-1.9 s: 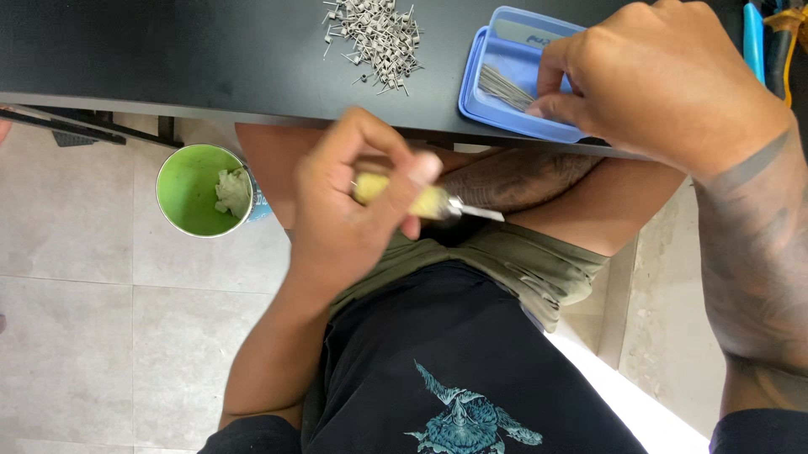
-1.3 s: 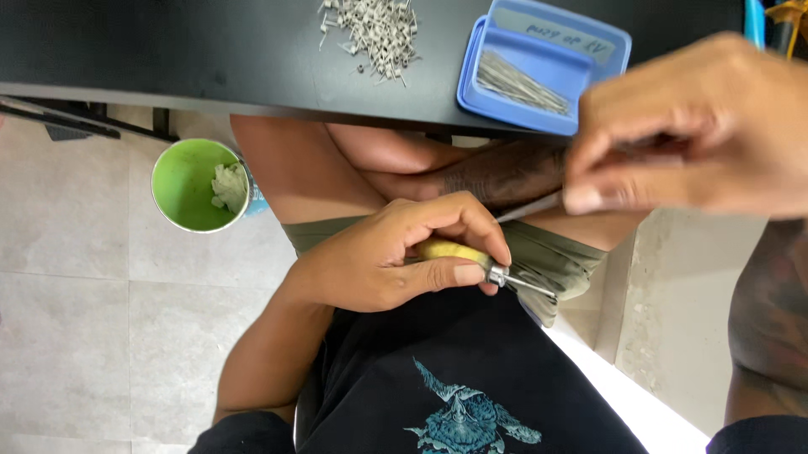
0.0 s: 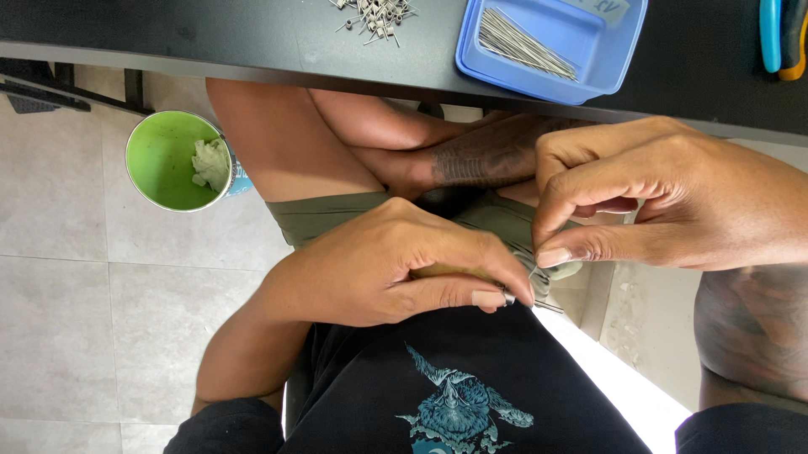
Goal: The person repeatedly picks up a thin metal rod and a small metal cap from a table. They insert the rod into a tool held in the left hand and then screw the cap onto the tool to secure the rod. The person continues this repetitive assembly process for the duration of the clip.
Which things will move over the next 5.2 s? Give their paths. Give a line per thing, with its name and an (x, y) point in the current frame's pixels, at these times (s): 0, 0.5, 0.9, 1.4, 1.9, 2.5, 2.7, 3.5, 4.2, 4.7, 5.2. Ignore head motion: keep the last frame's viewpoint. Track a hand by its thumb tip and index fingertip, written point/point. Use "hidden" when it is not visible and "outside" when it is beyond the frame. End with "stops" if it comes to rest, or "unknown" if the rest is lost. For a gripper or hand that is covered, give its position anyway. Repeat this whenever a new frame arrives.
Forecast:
yellow-handled coiling tool: (470, 277) (458, 210) (455, 207) (473, 202) (484, 190) (465, 186) (494, 186) (463, 175) (419, 126) (383, 118) (485, 231)
dark cylindrical metal cap: hidden (654, 161) (594, 197) (563, 196) (570, 188) (568, 190) (573, 182) (575, 180) (596, 145) hidden hidden
thin metal rod: (539, 262) (500, 143) (487, 145) (506, 248) (517, 237) (530, 226) (530, 185) (532, 198) hidden hidden hidden
left hand: (501, 303)/(525, 292) (479, 233)/(510, 218) (476, 220)/(506, 199) (498, 217)/(513, 183) (501, 186)/(502, 165) (502, 184)/(544, 179) (501, 186)/(530, 172) (494, 175)/(542, 160) (436, 72)/(399, 92) (374, 42)/(337, 76) (505, 207)/(481, 203)
right hand: (550, 257)/(539, 259) (583, 164)/(607, 154) (573, 207)/(648, 175) (563, 225)/(605, 177) (560, 208)/(594, 167) (622, 191)/(623, 225) (569, 190)/(614, 166) (584, 247)/(580, 122) (588, 175)/(625, 149) (547, 71)/(578, 38) (543, 66)/(577, 31)

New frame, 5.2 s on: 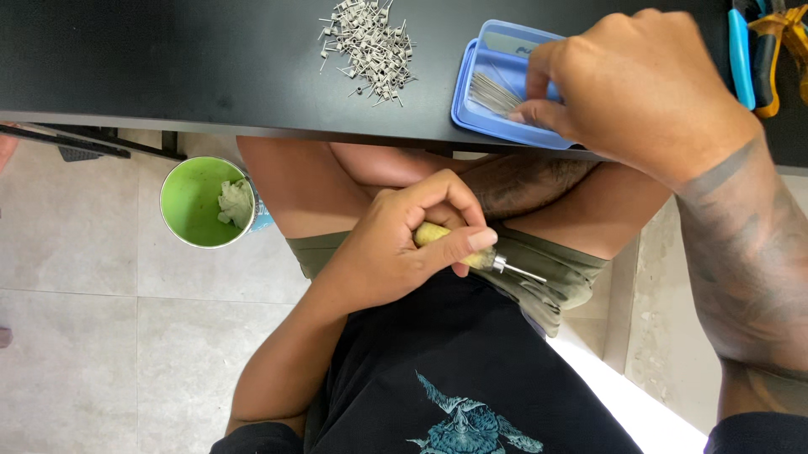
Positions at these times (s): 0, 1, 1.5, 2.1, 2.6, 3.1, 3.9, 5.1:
yellow-handled coiling tool: (475, 256) (464, 276) (468, 282) (462, 271) (463, 277) (467, 287) (462, 256) (482, 225)
dark cylindrical metal cap: hidden hidden hidden (582, 211) (610, 207) (608, 189) (606, 162) (547, 219)
thin metal rod: hidden (531, 263) (534, 264) (521, 249) (528, 263) (523, 281) (506, 196) (522, 216)
left hand: (490, 235)/(471, 233) (488, 283)/(498, 280) (491, 297)/(501, 290) (491, 283)/(515, 280) (487, 286)/(485, 256) (490, 300)/(491, 290) (483, 279)/(512, 274) (482, 224)/(491, 217)
right hand: (528, 112)/(557, 82) (540, 253)/(548, 257) (539, 264)/(544, 267) (528, 271)/(520, 254) (562, 249)/(564, 254) (528, 281)/(534, 287) (560, 253)/(551, 140) (562, 227)/(582, 228)

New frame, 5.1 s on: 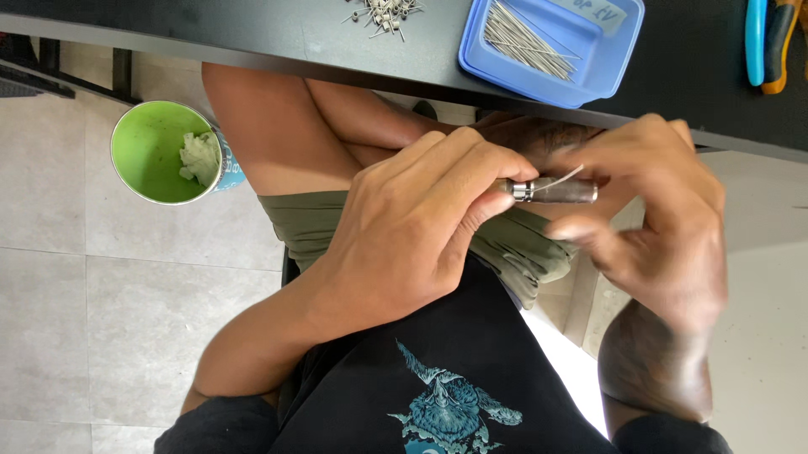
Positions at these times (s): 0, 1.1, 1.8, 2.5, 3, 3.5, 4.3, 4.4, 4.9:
yellow-handled coiling tool: (508, 189) (511, 189) (513, 188) (417, 88) (398, 120) (483, 233) (477, 268) (475, 268) (480, 285)
dark cylindrical metal cap: (566, 190) (582, 194) (578, 190) (626, 100) (655, 57) (686, 11) hidden hidden hidden
thin metal rod: (558, 180) (548, 193) (540, 202) hidden hidden hidden hidden hidden hidden
left hand: (511, 188)/(517, 181) (514, 189)/(533, 170) (505, 181)/(549, 170) (434, 42)/(398, 62) (394, 53)/(361, 74) (485, 233)/(498, 224) (510, 282)/(516, 277) (509, 280)/(512, 279) (507, 309)/(534, 312)
right hand: (587, 199)/(600, 203) (588, 216)/(601, 183) (546, 226)/(582, 154) (613, 117)/(657, 87) (552, 71)/(576, 40) (590, 68)/(609, 54) (558, 260)/(554, 254) (554, 263)/(552, 256) (553, 266)/(547, 270)

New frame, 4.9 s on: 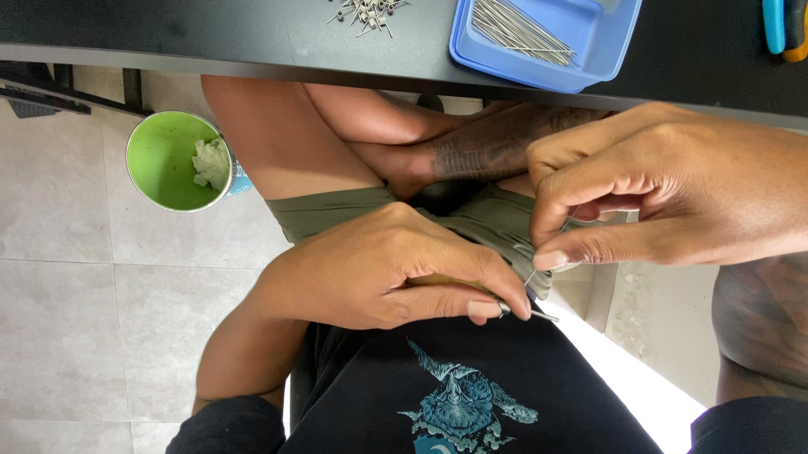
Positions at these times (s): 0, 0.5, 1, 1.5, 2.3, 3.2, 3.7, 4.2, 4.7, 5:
yellow-handled coiling tool: (467, 286) (434, 189) (440, 192) (460, 198) (495, 177) (497, 176) (501, 184) (481, 152) (300, 12) (423, 173)
dark cylindrical metal cap: hidden (563, 204) (565, 187) (554, 204) (562, 171) (564, 169) (574, 178) (572, 166) (619, 121) (649, 92)
thin metal rod: (537, 269) (460, 120) (475, 125) (489, 154) (515, 220) (517, 196) (527, 195) (534, 169) hidden hidden
left hand: (494, 311)/(525, 312) (454, 204)/(476, 191) (461, 207)/(489, 189) (486, 218)/(509, 192) (484, 172)/(526, 160) (490, 167)/(530, 158) (497, 172)/(534, 160) (517, 169)/(474, 130) outside (435, 129)/(398, 131)
right hand: (546, 262)/(541, 266) (554, 223)/(554, 184) (552, 197)/(614, 161) (571, 201)/(593, 204) (603, 183)/(594, 190) (599, 187)/(577, 175) (589, 207)/(570, 138) (596, 174)/(593, 200) (589, 16)/(579, 8) (543, 55)/(571, 28)

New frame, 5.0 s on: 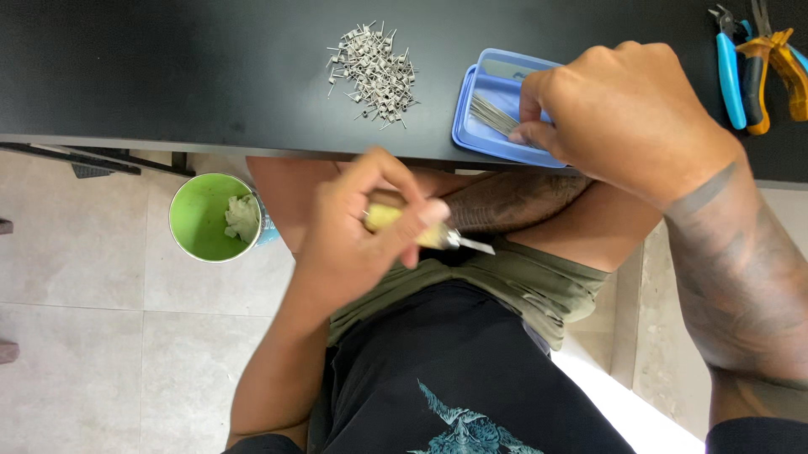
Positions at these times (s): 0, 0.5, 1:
yellow-handled coiling tool: (429, 232) (480, 276) (473, 294)
dark cylindrical metal cap: (601, 170) (637, 134) hidden
thin metal rod: hidden (602, 186) (533, 290)
left hand: (438, 201)/(411, 201) (487, 279)/(505, 272) (498, 305)/(504, 300)
right hand: (526, 135)/(548, 115) (570, 175)/(583, 184) (544, 286)/(549, 286)

